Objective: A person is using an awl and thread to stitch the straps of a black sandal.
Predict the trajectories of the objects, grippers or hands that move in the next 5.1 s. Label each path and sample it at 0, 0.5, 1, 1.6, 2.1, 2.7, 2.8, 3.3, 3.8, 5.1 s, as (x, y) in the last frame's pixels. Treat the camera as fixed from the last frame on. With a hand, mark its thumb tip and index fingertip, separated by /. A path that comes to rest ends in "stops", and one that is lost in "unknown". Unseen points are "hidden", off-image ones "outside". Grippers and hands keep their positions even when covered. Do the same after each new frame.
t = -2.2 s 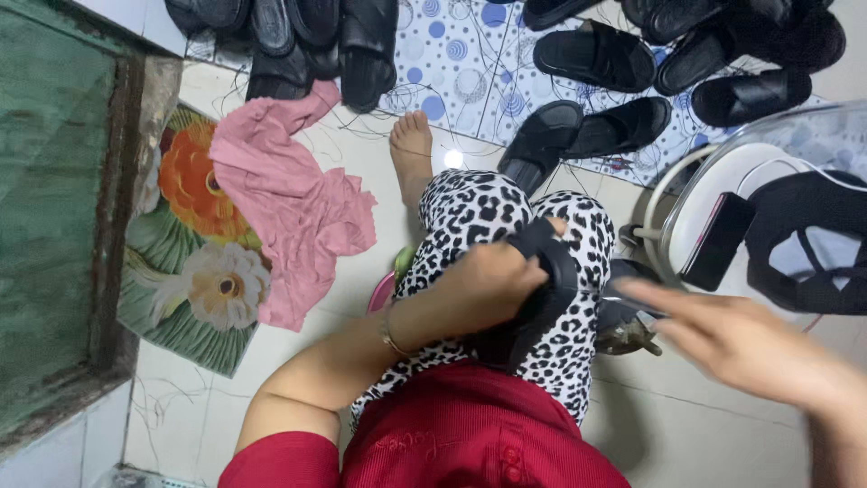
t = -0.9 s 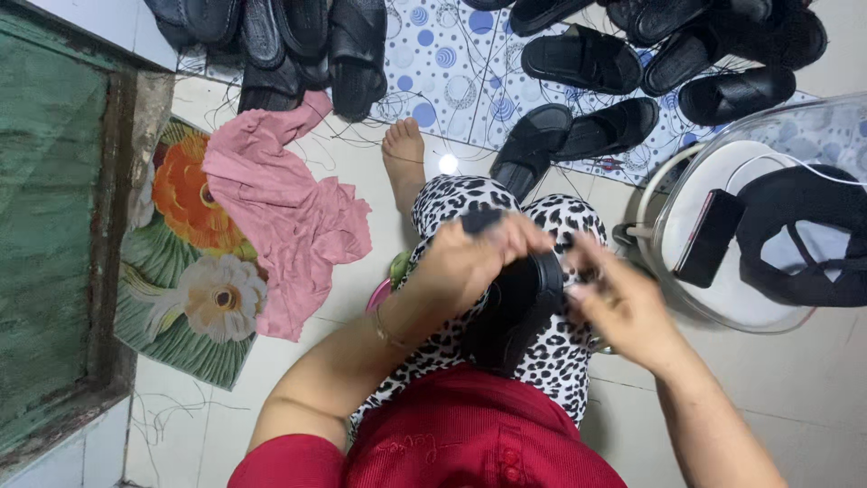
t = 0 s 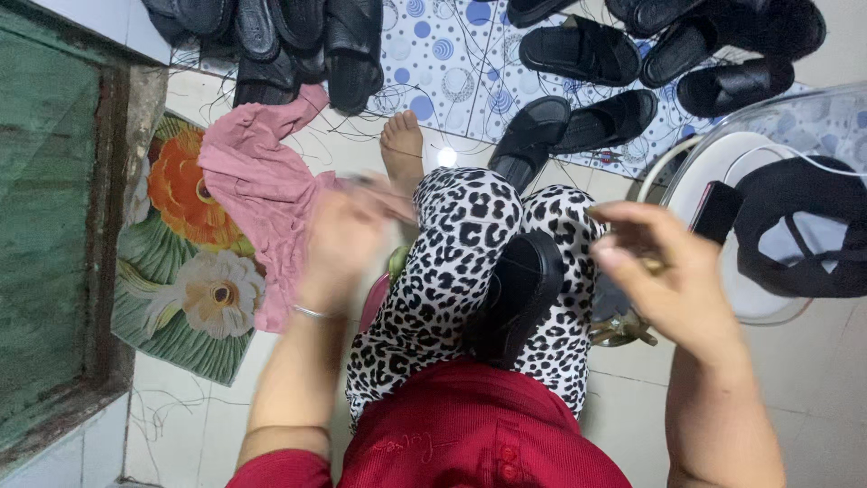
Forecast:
black sandal: (518, 296) (549, 294) (532, 277) (542, 279) (546, 273) (538, 274) (538, 274) (534, 278) (537, 278) (545, 285)
wooden-handled awl: (650, 263) (673, 284) (691, 300) (605, 322) (581, 308) (559, 297) (556, 299) (647, 335) (566, 309) (648, 351)
black stitching thread: hidden hidden (684, 271) hidden hidden hidden hidden hidden hidden (602, 326)
left hand: (363, 203)/(394, 218) (524, 315)/(497, 270) (362, 258)/(337, 253) (544, 337)/(550, 247) (545, 328)/(552, 239) (526, 322)/(509, 323) (537, 341)/(528, 331) (502, 294)/(515, 264) (532, 319)/(504, 338) (547, 310)/(528, 322)
right hand: (592, 267)/(595, 227) (563, 308)/(582, 261) (652, 308)/(695, 246) (588, 354)/(571, 309) (590, 339)/(572, 298) (573, 322)/(571, 309) (574, 321)/(568, 304) (686, 366)/(636, 312) (594, 341)/(565, 311) (661, 374)/(632, 328)

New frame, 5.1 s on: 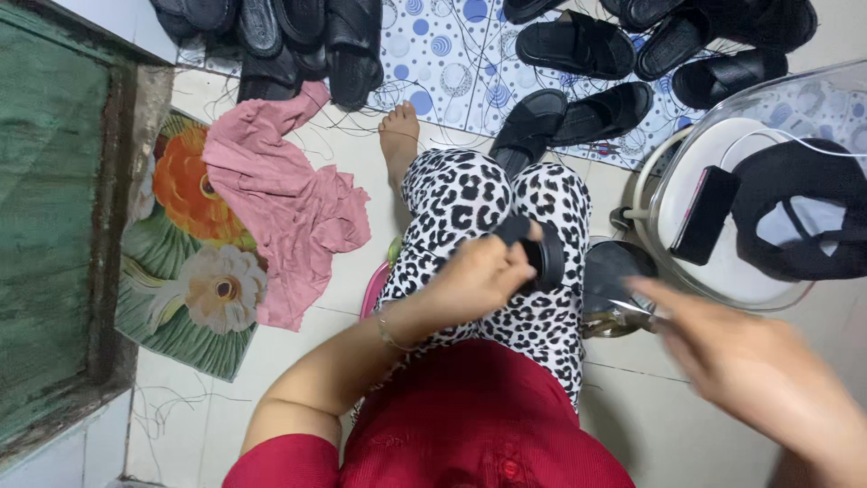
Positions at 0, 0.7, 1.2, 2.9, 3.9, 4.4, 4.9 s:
black sandal: (540, 255) (532, 254) (531, 245) (520, 251) (534, 247) stops
wooden-handled awl: (642, 316) (608, 327) hidden hidden (549, 264) (553, 271) (552, 272)
black stitching thread: (596, 291) (548, 298) (527, 278) hidden hidden (527, 262) (533, 262)
left hand: (542, 274)/(524, 288) (520, 253)/(516, 250) (524, 289)/(534, 278) (277, 194)/(264, 206) (539, 298)/(531, 216) (513, 292)/(523, 285) (507, 285)/(514, 285)
right hand: (656, 338)/(626, 295) (577, 328)/(574, 347) (552, 296)/(554, 291) (609, 319)/(600, 263) (559, 292)/(562, 267) stops

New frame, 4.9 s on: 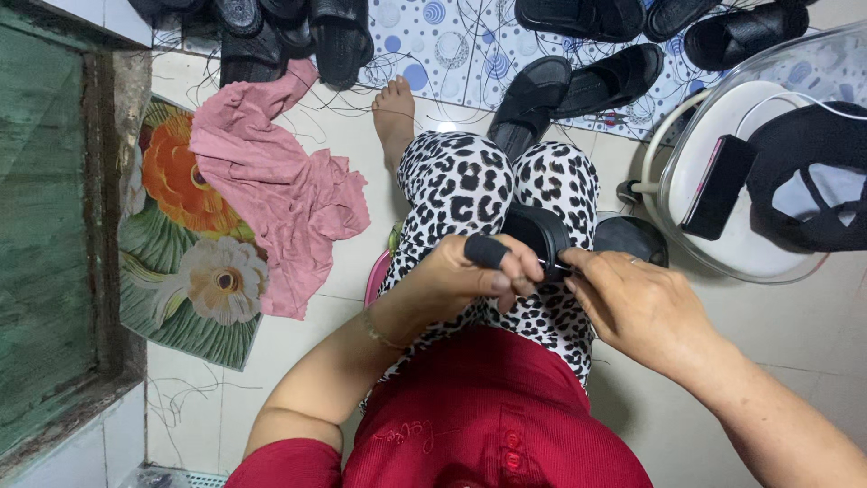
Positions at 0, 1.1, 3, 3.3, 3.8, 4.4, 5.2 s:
wooden-handled awl: (561, 268) (631, 294) hidden (586, 273) (622, 266) (567, 259) (558, 262)
black stitching thread: (542, 264) (558, 280) hidden hidden (527, 207) hidden hidden
left hand: (514, 290)/(522, 288) (511, 260)/(518, 235) (315, 211)/(332, 207) (395, 202)/(378, 184) (547, 297)/(532, 228) (457, 247)/(432, 280) (520, 268)/(526, 271)
right hand: (573, 293)/(571, 263) (589, 299)/(579, 308) (625, 295)/(619, 223) (605, 305)/(571, 264) (623, 300)/(573, 260) (584, 288)/(580, 255) (576, 291)/(569, 259)

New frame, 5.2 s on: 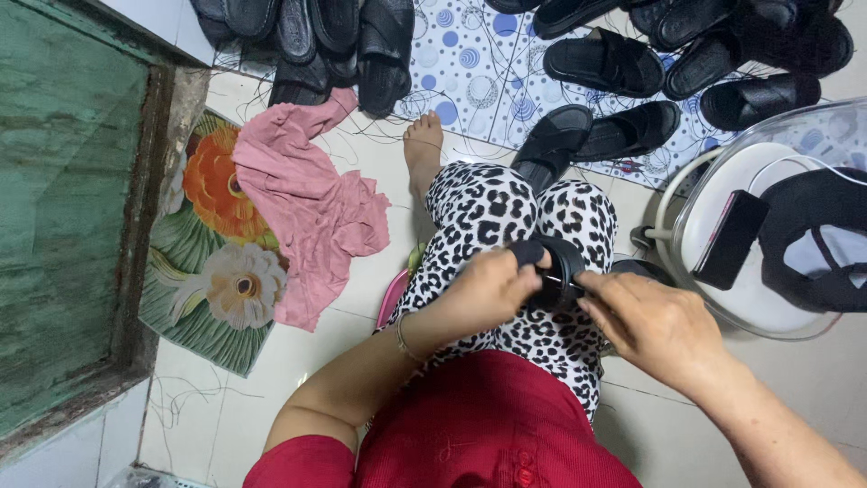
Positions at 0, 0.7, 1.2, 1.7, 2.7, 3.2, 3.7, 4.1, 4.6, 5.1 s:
black sandal: (555, 272) (554, 273) (557, 275) (550, 259) (550, 259) (550, 259) (566, 255) (561, 252) (563, 261) (544, 264)
wooden-handled awl: (574, 286) (663, 299) hidden hidden hidden (614, 292) (640, 288) (577, 275) (590, 280) (611, 282)
black stitching thread: hidden (603, 284) (547, 285) (566, 282) (611, 276) hidden hidden hidden hidden hidden
left hand: (538, 288)/(543, 293) (532, 273)/(547, 249) (539, 287)/(553, 268) (497, 314)/(499, 312) (554, 291)/(569, 265) (416, 210)/(411, 199) (574, 297)/(563, 246) (566, 289)/(558, 240) (544, 280)/(549, 280) (498, 251)/(509, 227)
right hand: (590, 315)/(585, 284) (637, 305)/(629, 316) (570, 313)/(557, 299) (825, 254)/(802, 250) (636, 288)/(625, 270) (616, 327)/(591, 283) (638, 319)/(589, 284) (608, 304)/(584, 269) (600, 309)/(593, 274) (797, 318)/(775, 263)

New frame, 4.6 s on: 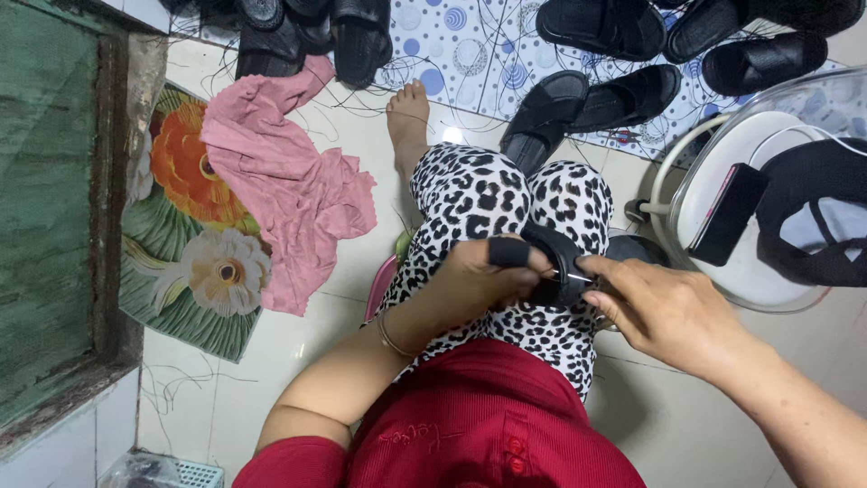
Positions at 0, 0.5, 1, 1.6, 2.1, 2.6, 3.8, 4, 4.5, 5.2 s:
black sandal: (555, 264) (535, 267) (554, 270) (553, 270) (558, 274) (554, 276) (542, 272) (548, 279) (534, 261) (557, 270)
wooden-handled awl: (583, 278) (604, 278) (625, 279) (579, 277) (612, 288) (646, 296) hidden hidden (615, 275) (654, 315)
black stitching thread: hidden hidden hidden hidden hidden (594, 290) (584, 270) (582, 267) (466, 240) (384, 246)
left hand: (534, 284)/(539, 284) (485, 253)/(496, 227) (557, 317)/(551, 250) (532, 285)/(530, 289) (542, 297)/(546, 286) (539, 290)/(552, 262) (507, 315)/(508, 316) (530, 255)/(548, 259) (405, 172)/(396, 195) (307, 226)/(326, 251)
right hand: (593, 308)/(587, 271) (796, 314)/(776, 253) (626, 315)/(585, 277) (592, 303)/(583, 269) (608, 321)/(587, 278) (617, 306)/(606, 322) unknown

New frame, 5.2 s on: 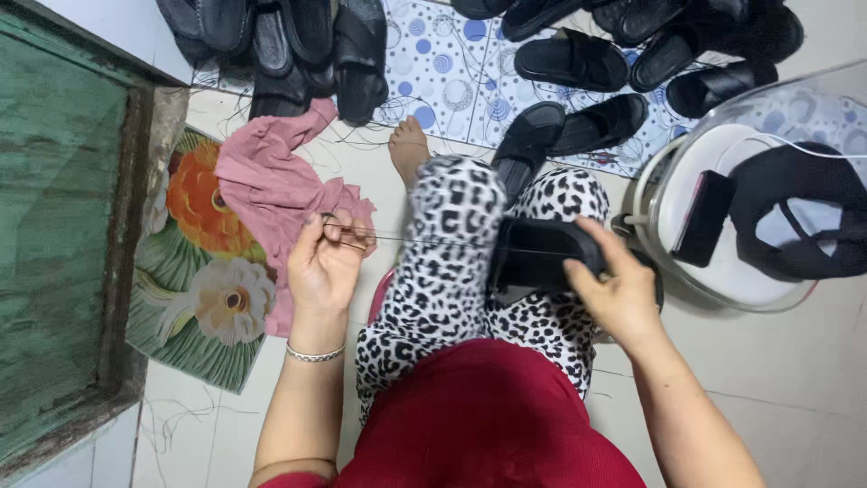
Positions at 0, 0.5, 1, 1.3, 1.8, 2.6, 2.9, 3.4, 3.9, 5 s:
black sandal: (545, 256) (535, 239) (550, 254) (551, 253) (546, 246) (540, 237) (546, 234) (541, 215) (534, 231) (534, 231)
wooden-handled awl: (636, 287) (666, 312) (612, 279) (615, 278) (566, 256) (657, 300) (633, 286) hidden hidden hidden
black stitching thread: (386, 239) hidden hidden hidden hidden (595, 278) (573, 268) (536, 265) (588, 265) (399, 233)
left hand: (317, 221)/(334, 243) (319, 237)/(297, 240) (549, 303)/(548, 223) (553, 300)/(550, 222) (549, 296)/(540, 218) (520, 245)/(515, 254) (525, 255)/(539, 235) (521, 259)/(527, 228) (475, 222)/(491, 237) (333, 219)/(344, 216)
right hand: (570, 273)/(582, 224) (663, 271)/(705, 233) (609, 310)/(581, 271) (621, 312)/(583, 272) (571, 278)/(570, 253) (674, 320)/(657, 265) (597, 299)/(592, 319) (551, 279)/(545, 272) (587, 271)/(586, 219) (675, 250)/(671, 183)

